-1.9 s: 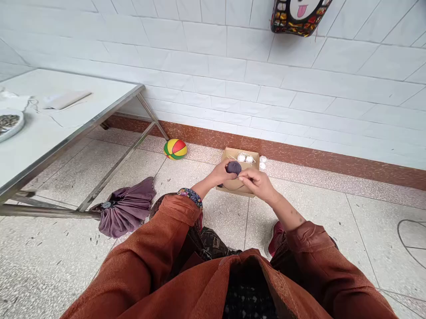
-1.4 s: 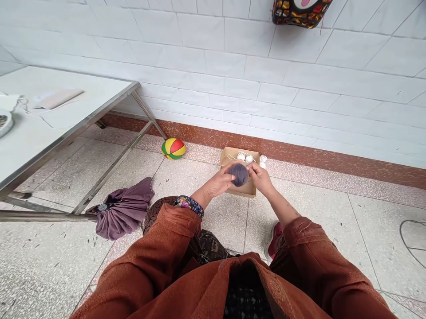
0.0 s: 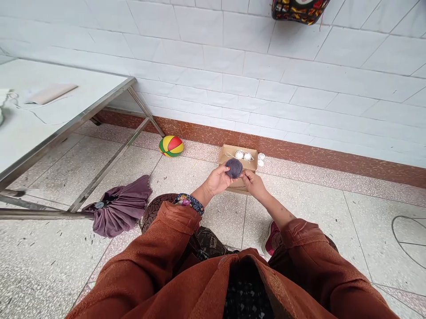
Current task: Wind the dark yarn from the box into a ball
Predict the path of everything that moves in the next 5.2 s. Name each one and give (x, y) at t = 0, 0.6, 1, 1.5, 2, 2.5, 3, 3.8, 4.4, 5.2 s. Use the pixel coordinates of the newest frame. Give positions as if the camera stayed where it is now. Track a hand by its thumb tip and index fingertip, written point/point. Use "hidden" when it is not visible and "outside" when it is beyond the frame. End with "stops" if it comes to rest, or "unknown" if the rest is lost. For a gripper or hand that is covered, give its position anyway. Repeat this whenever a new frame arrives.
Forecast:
dark purple yarn ball: (234, 168) (240, 177) (235, 167) (238, 174) (233, 164) (236, 173) (235, 168) (243, 178) (232, 168) (230, 164)
left hand: (231, 169)/(236, 163) (242, 182)/(244, 169) (235, 169)/(237, 162) (241, 180)/(240, 166) (232, 167)/(235, 160) (239, 180)/(240, 168) (234, 171)/(237, 163) (238, 183)/(246, 167) (236, 175)/(235, 161) (231, 167)/(230, 159)
right hand: (240, 174)/(241, 179) (250, 170)/(248, 173) (239, 176)/(239, 180) (245, 175)/(242, 178) (239, 179)/(239, 183) (245, 174)/(242, 176) (239, 179)/(236, 181) (248, 168)/(248, 175) (240, 182)/(240, 185) (236, 181)/(235, 185)

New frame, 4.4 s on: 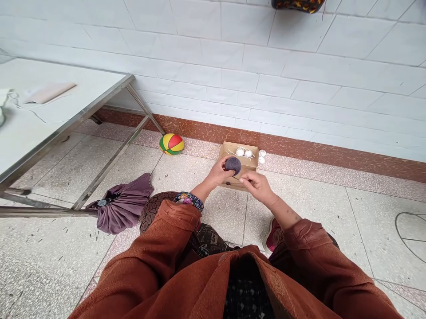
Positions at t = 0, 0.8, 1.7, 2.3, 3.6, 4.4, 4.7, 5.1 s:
dark purple yarn ball: (232, 166) (230, 161) (236, 167) (241, 176) (243, 181) (233, 164) (237, 169) (245, 174)
left hand: (236, 173)/(235, 158) (231, 164)/(230, 156) (234, 170)/(238, 162) (242, 183)/(245, 168) (240, 185)/(250, 167) (234, 166)/(234, 159) (241, 174)/(239, 163) (242, 179)/(245, 166)
right hand: (240, 180)/(239, 183) (236, 179)/(235, 183) (240, 175)/(238, 178) (250, 166)/(249, 170) (249, 166)/(250, 171) (239, 178)/(237, 181) (243, 176)/(240, 179) (248, 169)/(246, 173)

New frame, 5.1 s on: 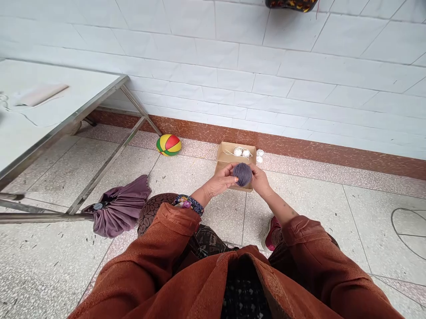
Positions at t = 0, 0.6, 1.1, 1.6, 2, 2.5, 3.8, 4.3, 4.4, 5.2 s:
dark purple yarn ball: (242, 175) (230, 166) (239, 174) (229, 166) (241, 178) (226, 162) (242, 181) (225, 163) stops
left hand: (239, 180)/(242, 166) (233, 171)/(231, 160) (237, 181)/(240, 167) (232, 170)/(228, 160) (238, 185)/(241, 171) (228, 167)/(223, 157) (238, 188)/(243, 173) (228, 167)/(224, 158) (229, 170)/(226, 159) (229, 170)/(228, 159)
right hand: (246, 169)/(244, 173) (235, 182)/(233, 184) (245, 163)/(245, 168) (231, 186)/(230, 188) (245, 163)/(244, 168) (228, 189)/(228, 192) (246, 164)/(245, 169) (229, 186)/(229, 191) stops

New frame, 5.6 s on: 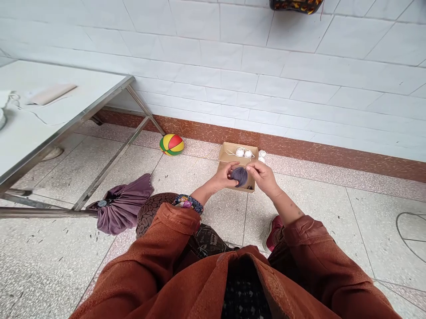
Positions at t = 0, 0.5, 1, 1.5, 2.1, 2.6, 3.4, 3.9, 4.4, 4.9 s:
dark purple yarn ball: (239, 176) (233, 168) (237, 176) (236, 175) (229, 164) (244, 179) (231, 170) (234, 171) (235, 176) (234, 171)
left hand: (239, 184)/(241, 163) (234, 173)/(234, 163) (239, 182)/(242, 168) (233, 177)/(243, 165) (233, 167)/(230, 157) (243, 183)/(247, 166) (235, 175)/(234, 164) (236, 176)/(238, 163) (237, 184)/(239, 168) (235, 174)/(238, 164)
right hand: (247, 167)/(245, 171) (237, 179)/(234, 177) (244, 170)/(242, 174) (243, 171)/(242, 175) (236, 181)/(235, 184) (249, 165)/(247, 170) (241, 179)/(239, 182) (243, 171)/(242, 175) (245, 173)/(242, 175) (241, 174)/(240, 178)

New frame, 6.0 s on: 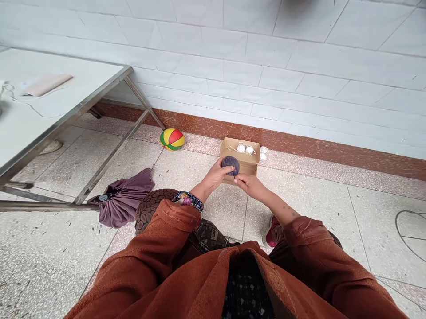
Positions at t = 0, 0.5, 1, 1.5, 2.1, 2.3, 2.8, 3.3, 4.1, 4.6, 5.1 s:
dark purple yarn ball: (230, 166) (241, 181) (235, 171) (232, 167) (238, 170) (231, 164) (239, 177) (228, 165) (231, 165) (238, 182) (230, 168)
left hand: (234, 168)/(232, 160) (240, 183)/(248, 164) (230, 172)/(241, 162) (236, 174)/(232, 156) (237, 176)/(241, 164) (233, 169)/(232, 159) (240, 185)/(244, 164) (232, 170)/(226, 154) (232, 170)/(233, 158) (238, 186)/(246, 168) (232, 170)/(233, 162)
right hand: (234, 180)/(235, 185) (246, 165)/(246, 169) (244, 170)/(242, 173) (240, 179)/(238, 181) (245, 172)/(244, 176) (236, 180)/(236, 184) (244, 164)/(242, 167) (231, 186)/(232, 190) (236, 180)/(234, 182) (243, 168)/(244, 170) (234, 187)/(233, 189)

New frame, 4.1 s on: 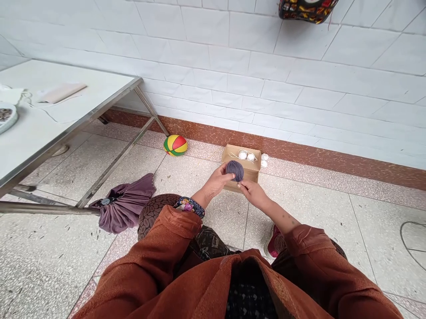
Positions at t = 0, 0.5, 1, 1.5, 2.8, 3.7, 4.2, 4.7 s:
dark purple yarn ball: (234, 171) (241, 188) (233, 174) (243, 185) (239, 182) (234, 172) (230, 168) (230, 168)
left hand: (235, 176)/(236, 165) (241, 192)/(248, 175) (235, 176)/(236, 168) (240, 188)/(248, 171) (233, 185)/(250, 171) (234, 174)/(233, 166) (226, 165)/(230, 163) (228, 166)/(232, 165)
right hand: (238, 186)/(236, 188) (246, 174)/(246, 177) (237, 193)/(236, 195) (250, 169)/(248, 173) (246, 175)/(245, 180) (240, 190)/(236, 191) (250, 186)/(250, 190) (250, 188)/(250, 192)

